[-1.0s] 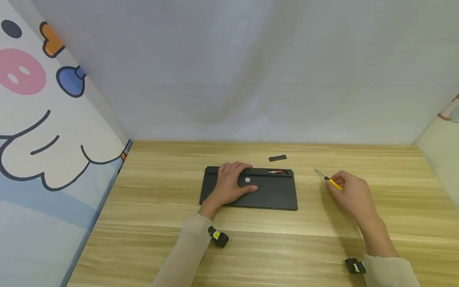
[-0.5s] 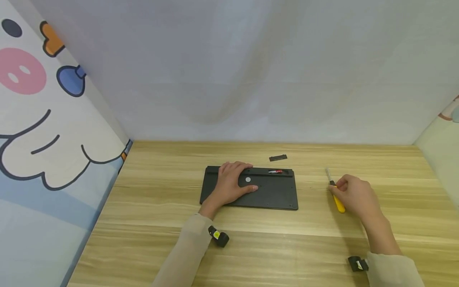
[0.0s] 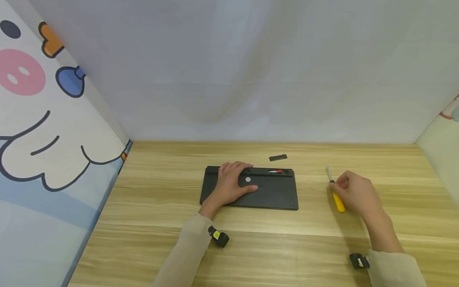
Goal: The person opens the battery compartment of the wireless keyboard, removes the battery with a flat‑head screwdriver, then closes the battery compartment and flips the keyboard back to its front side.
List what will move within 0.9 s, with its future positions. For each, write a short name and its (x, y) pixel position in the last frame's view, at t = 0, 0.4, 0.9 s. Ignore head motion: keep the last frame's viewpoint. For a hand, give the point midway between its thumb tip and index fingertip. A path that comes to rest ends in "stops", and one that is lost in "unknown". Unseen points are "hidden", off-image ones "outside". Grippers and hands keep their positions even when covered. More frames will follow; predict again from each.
right hand: (324, 183) (318, 172) unknown

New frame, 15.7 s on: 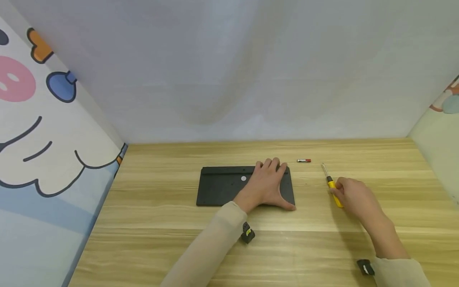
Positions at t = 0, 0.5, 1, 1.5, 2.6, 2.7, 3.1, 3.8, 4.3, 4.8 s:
black wireless keyboard: (246, 187) (247, 178) (250, 167) (253, 159) (243, 156) (242, 156) (241, 158) (245, 159) (249, 159) hidden
left hand: (284, 182) (285, 171) (282, 156) (274, 140) (241, 125) (238, 125) (231, 129) (236, 130) (238, 129) unknown
right hand: (325, 190) (325, 190) (324, 190) (324, 190) (322, 189) (322, 188) (314, 180) (265, 184) (256, 187) unknown

